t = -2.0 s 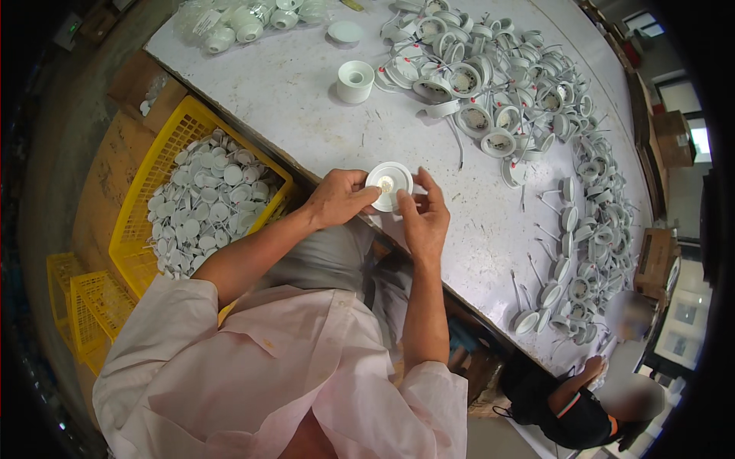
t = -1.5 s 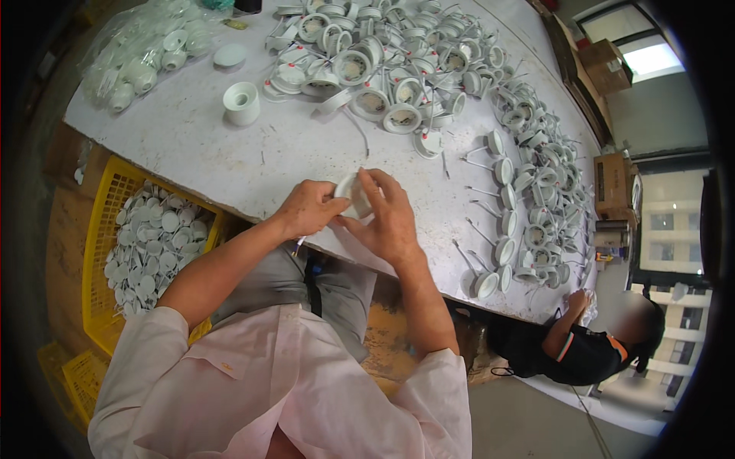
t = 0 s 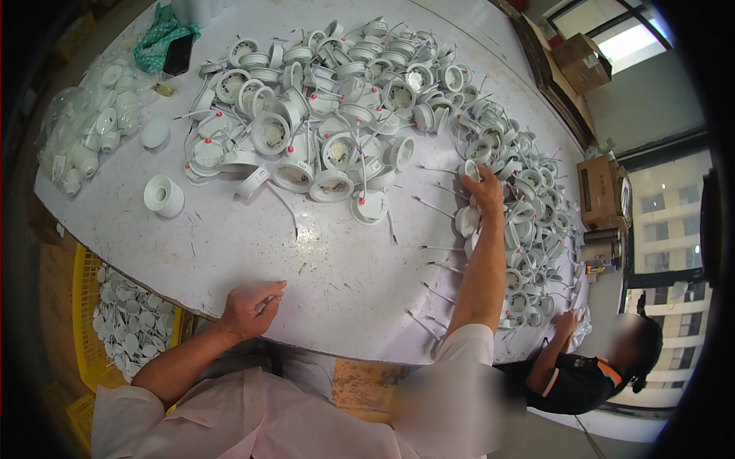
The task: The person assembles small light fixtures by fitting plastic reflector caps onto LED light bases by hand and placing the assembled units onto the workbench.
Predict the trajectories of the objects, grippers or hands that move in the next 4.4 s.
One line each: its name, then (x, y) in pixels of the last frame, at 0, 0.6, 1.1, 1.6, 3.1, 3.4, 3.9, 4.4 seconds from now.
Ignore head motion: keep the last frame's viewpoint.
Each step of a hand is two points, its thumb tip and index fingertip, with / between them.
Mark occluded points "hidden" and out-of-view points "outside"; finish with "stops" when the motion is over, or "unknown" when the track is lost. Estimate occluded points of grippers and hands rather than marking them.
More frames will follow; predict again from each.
white LED base with wire: hidden (490, 158) (511, 171) (316, 339) (190, 271) (179, 271) (199, 267) (223, 289)
white plastic reflector cap: (158, 193) (158, 193) (158, 193) (158, 193) (168, 186) (157, 188) (220, 226) (219, 291)
left hand: (274, 298)/(278, 295) (274, 301)/(280, 293) (280, 304)/(284, 288) (303, 356)/(305, 311) (190, 291)/(198, 284) (177, 289)/(185, 279) (195, 284)/(204, 274) (222, 298)/(233, 292)
right hand: (463, 177)/(477, 165) (493, 151)/(496, 158) (527, 174)/(522, 170) (342, 316)/(333, 294) (171, 203)/(192, 159) (160, 204)/(171, 160) (221, 241)/(238, 199) (231, 314)/(230, 260)

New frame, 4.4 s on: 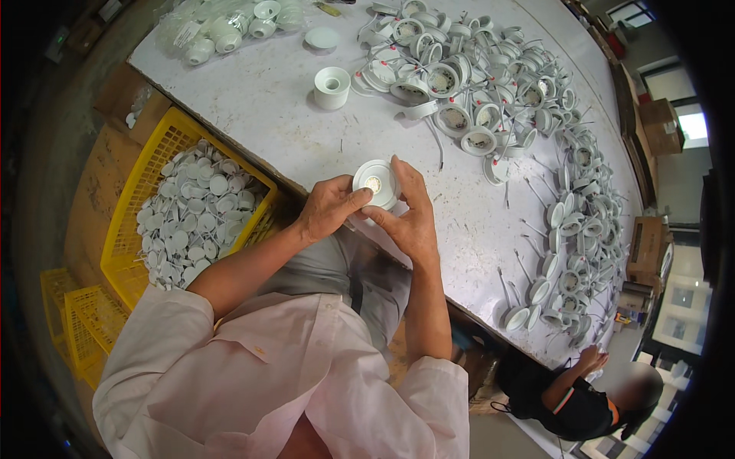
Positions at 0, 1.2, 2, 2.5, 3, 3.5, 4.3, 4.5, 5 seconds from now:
white LED base with wire: (374, 185) (395, 202) (456, 219) (564, 192) (557, 188) stops
white plastic reflector cap: (376, 184) (394, 201) (453, 220) (561, 192) (554, 189) (555, 184) hidden hidden hidden
white LED base with wire: (527, 139) (527, 139) (527, 139) (527, 139) (527, 139) (534, 139) (537, 210) (471, 241) (430, 220)
left hand: (368, 193)/(370, 196) (376, 213)/(379, 204) (421, 228)/(421, 215) (403, 224)/(413, 218) (403, 227)/(412, 222) (406, 229)/(414, 222) (431, 218)/(436, 199) (454, 221)/(451, 204) (410, 237)/(418, 217)
right hand: (367, 213)/(393, 161) (399, 206)/(408, 191) (442, 235)/(464, 199) (549, 195)/(568, 183) (546, 192)/(562, 183) (515, 142)/(537, 136) (510, 222)/(555, 191) (459, 256)/(489, 206) (430, 229)/(438, 206)

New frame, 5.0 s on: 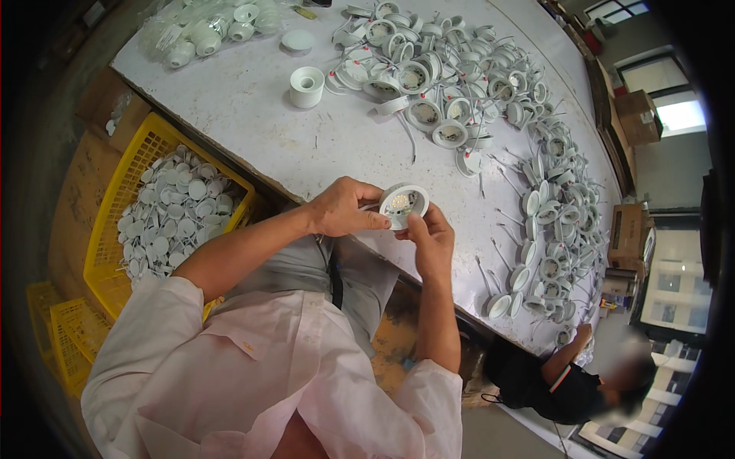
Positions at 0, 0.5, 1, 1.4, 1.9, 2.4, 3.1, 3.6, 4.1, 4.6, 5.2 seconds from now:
white LED base with wire: (403, 205) (342, 177) (288, 162) (285, 159) (296, 156) (315, 168) (328, 179) (342, 181) (365, 193) (499, 209) (518, 214)
white plastic reflector cap: (307, 80) (307, 80) (312, 81) (313, 80) (325, 141) (316, 167) (329, 178) (342, 181) (366, 194) (499, 209) (518, 214)
left hand: (385, 226)/(392, 207) (333, 195)/(339, 184) (288, 183)/(294, 173) (285, 177)/(292, 171) (296, 167)/(305, 164) (311, 177)/(317, 178) (317, 184)/(320, 181) (331, 191)/(336, 184) (350, 202)/(357, 201) (386, 206)/(389, 194) (380, 210)/(387, 203)
right hand: (405, 218)/(411, 196) (366, 174)/(374, 162) (302, 96)/(328, 70) (304, 92)/(324, 65) (325, 158)/(338, 127) (326, 186)/(341, 147) (342, 179)/(342, 167) (358, 178)/(358, 168) (358, 218)/(374, 176) (484, 219)/(505, 198) (510, 220)/(528, 209)

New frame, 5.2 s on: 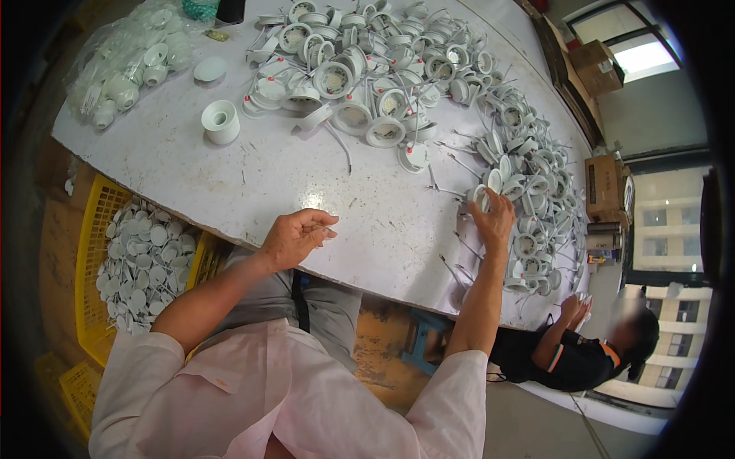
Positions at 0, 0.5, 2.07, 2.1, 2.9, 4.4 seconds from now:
white LED base with red sticker: (415, 157) (418, 161) (276, 200) (274, 200) (208, 194) (264, 210)
white plastic reflector cap: (218, 116) (218, 116) (218, 116) (218, 116) (220, 117) (263, 211)
left hand: (325, 232)/(332, 223) (326, 237)/(333, 226) (280, 221)/(284, 206) (277, 220)/(282, 204) (212, 209)/(225, 206) (259, 220)/(266, 217)
right hand: (474, 207)/(492, 191) (410, 170)/(434, 147) (296, 198)/(300, 192) (293, 198)/(297, 192) (222, 132)/(247, 96) (279, 202)/(281, 193)

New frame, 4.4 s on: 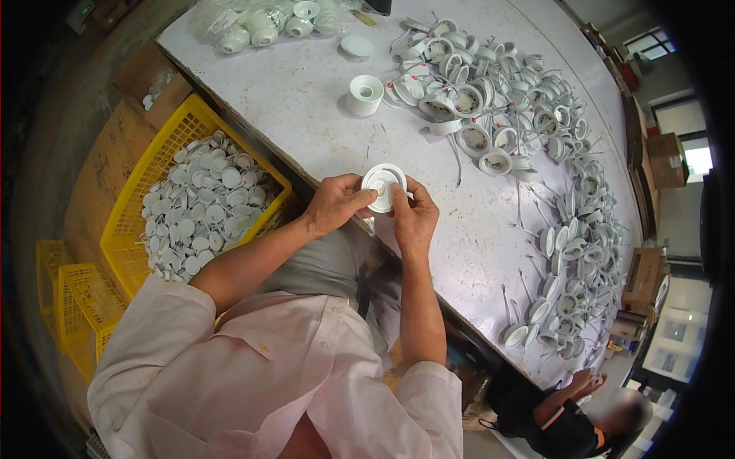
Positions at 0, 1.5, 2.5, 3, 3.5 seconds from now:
white LED base with red sticker: (384, 187) (426, 226) (547, 268) stops
white plastic reflector cap: (384, 187) (429, 227) (548, 268) stops
left hand: (374, 194)/(376, 194) (414, 229)/(413, 230) (436, 243)/(442, 242) (434, 243)/(441, 241) (427, 248)/(434, 246)
right hand: (395, 186)/(397, 179) (412, 244)/(440, 213) (539, 269)/(555, 264) (542, 227)/(554, 226) (533, 185)/(526, 183)

